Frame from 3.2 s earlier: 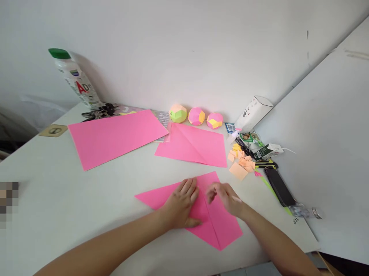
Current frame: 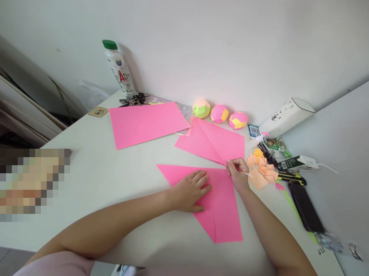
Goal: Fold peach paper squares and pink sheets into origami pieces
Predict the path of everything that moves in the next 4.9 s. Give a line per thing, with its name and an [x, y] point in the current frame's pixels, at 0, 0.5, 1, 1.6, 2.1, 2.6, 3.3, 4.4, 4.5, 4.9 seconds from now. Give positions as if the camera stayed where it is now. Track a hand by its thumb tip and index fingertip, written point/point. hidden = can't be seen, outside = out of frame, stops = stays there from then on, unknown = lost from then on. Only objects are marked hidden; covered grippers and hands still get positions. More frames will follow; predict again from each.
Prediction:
red pen: [241, 171] [245, 223] [239, 256] [237, 257] [236, 258] [237, 257] [265, 216] [269, 177] [272, 178] [224, 208]
flat peach paper square: [258, 179] [258, 179] [258, 179] [258, 179] [258, 179] [258, 179] [258, 179] [256, 177] [259, 177] [216, 199]
pink sheet folded to a point: [209, 195] [209, 195] [209, 195] [209, 195] [209, 195] [209, 195] [209, 195] [209, 195] [200, 208] [196, 215]
left hand: [205, 209]/[210, 186] [213, 234]/[210, 195] [216, 240]/[212, 195] [216, 241]/[211, 195] unknown
right hand: [228, 161]/[232, 165] [231, 212]/[237, 219] [223, 246]/[229, 253] [221, 244]/[225, 253] [221, 245]/[225, 254] [221, 244]/[225, 254] [252, 206]/[253, 207] [262, 179]/[259, 173] [265, 179]/[261, 174] [227, 193]/[219, 195]

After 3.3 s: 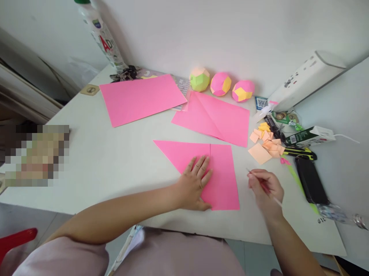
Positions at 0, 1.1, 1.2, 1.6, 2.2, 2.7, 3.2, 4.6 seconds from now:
red pen: [265, 187] [275, 152] [278, 152] [222, 181] [230, 177] [231, 177] [231, 180] [229, 179]
flat peach paper square: [259, 153] [260, 152] [263, 151] [215, 172] [217, 170] [217, 169] stops
pink sheet folded to a point: [206, 169] [206, 169] [198, 180] [194, 187] [194, 187] [193, 184] [192, 176] [192, 176]
left hand: [212, 208]/[212, 170] [205, 182]/[207, 160] [205, 182]/[207, 160] [200, 187]/[205, 166] [205, 185]/[217, 179] [207, 195]/[217, 174] [206, 197]/[217, 170] [204, 186]/[216, 170]
right hand: [252, 178]/[253, 179] [266, 154]/[264, 148] [270, 154]/[266, 149] [226, 167]/[218, 168] [227, 166]/[223, 166] [229, 170]/[222, 171] [228, 174]/[219, 173] [226, 176]/[215, 170]

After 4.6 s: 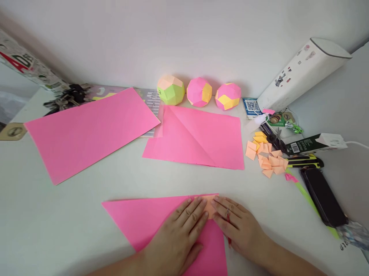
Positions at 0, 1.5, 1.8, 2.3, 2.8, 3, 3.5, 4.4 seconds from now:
red pen: [229, 228] [231, 227] [231, 227] [232, 228] [233, 227] [237, 218] stops
right hand: [224, 222]/[210, 215] [227, 220]/[215, 214] [227, 218]/[215, 214] [228, 221]/[216, 215] [228, 218]/[216, 215] [230, 209]/[220, 213] stops

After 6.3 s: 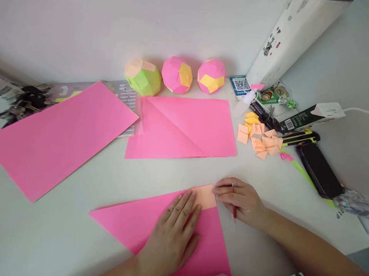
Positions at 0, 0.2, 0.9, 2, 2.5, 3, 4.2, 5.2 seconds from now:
red pen: [234, 206] [234, 206] [234, 206] [232, 210] [197, 192] [205, 194] [205, 193] [205, 185]
left hand: [199, 231]/[202, 208] [199, 231]/[202, 208] [199, 231]/[203, 207] [206, 239]/[198, 207] [206, 243]/[201, 206] stops
right hand: [223, 195]/[216, 202] [224, 194]/[217, 201] [223, 194]/[216, 201] [223, 194]/[213, 200] [188, 183]/[176, 187] [185, 191]/[191, 195] [186, 189]/[191, 195] [188, 183]/[194, 187]

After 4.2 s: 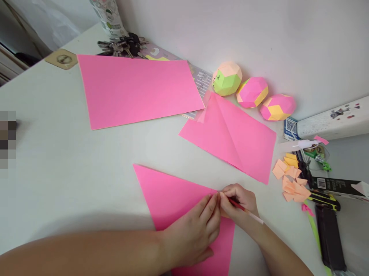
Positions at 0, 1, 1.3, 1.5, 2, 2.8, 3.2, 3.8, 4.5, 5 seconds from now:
red pen: [242, 208] [246, 201] [254, 198] [262, 194] [239, 210] [255, 267] [251, 261] [248, 263] [249, 268] [247, 264]
flat peach paper square: [224, 214] [227, 208] [228, 206] [228, 199] [222, 186] [217, 237] [218, 240] [215, 246] [217, 248] [218, 249]
pink sheet folded to a point: [192, 221] [192, 221] [192, 221] [192, 221] [200, 204] stops
left hand: [215, 250]/[220, 215] [216, 251]/[221, 215] [216, 248]/[220, 213] [216, 237]/[220, 204] [213, 198]/[216, 187] [207, 229]/[212, 221] [211, 226]/[212, 219] [207, 238]/[206, 228] [212, 241]/[209, 222] [216, 248]/[208, 222]
right hand: [221, 194]/[225, 202] [228, 190]/[231, 197] [240, 183]/[242, 185] [251, 179]/[251, 177] [232, 195]/[226, 191] [232, 249]/[228, 241] [229, 250]/[230, 238] [228, 255]/[229, 243] [230, 255]/[229, 246] [229, 254]/[228, 242]

